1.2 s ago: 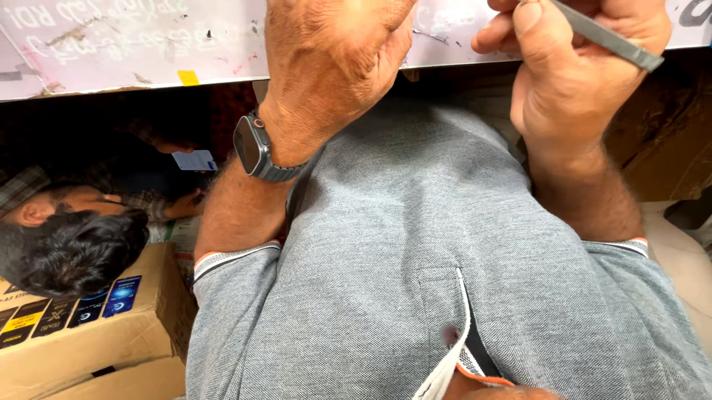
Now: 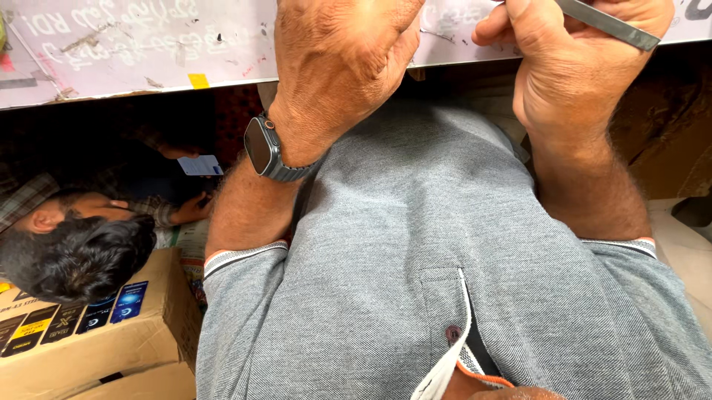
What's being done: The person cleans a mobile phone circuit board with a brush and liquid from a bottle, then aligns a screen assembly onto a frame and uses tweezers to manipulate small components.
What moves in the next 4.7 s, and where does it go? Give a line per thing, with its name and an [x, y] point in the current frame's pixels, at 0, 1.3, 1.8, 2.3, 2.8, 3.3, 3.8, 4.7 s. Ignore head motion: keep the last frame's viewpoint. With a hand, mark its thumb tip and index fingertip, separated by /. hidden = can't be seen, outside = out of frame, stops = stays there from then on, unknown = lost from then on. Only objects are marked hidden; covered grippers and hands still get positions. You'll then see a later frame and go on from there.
metal tweezers: [587, 16] [576, 27] [580, 26] [585, 32] [525, 60] [517, 59] [514, 61] [511, 63]
right hand: outside/[508, 10] outside/[518, 1] outside [542, 5]/outside [490, 16]/[511, 27] [483, 29]/[497, 28] [474, 50]/[490, 36] [478, 53]/[485, 42]

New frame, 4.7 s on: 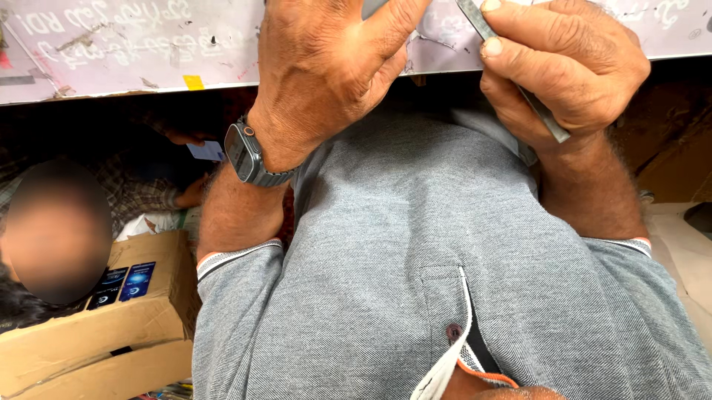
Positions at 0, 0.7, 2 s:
metal tweezers: [513, 69] [514, 73] [528, 68]
left hand: [385, 34]/outside [381, 43]/outside [389, 34]/[379, 10]
right hand: [480, 57]/[487, 47] [480, 45]/[495, 48] [494, 35]/[522, 35]

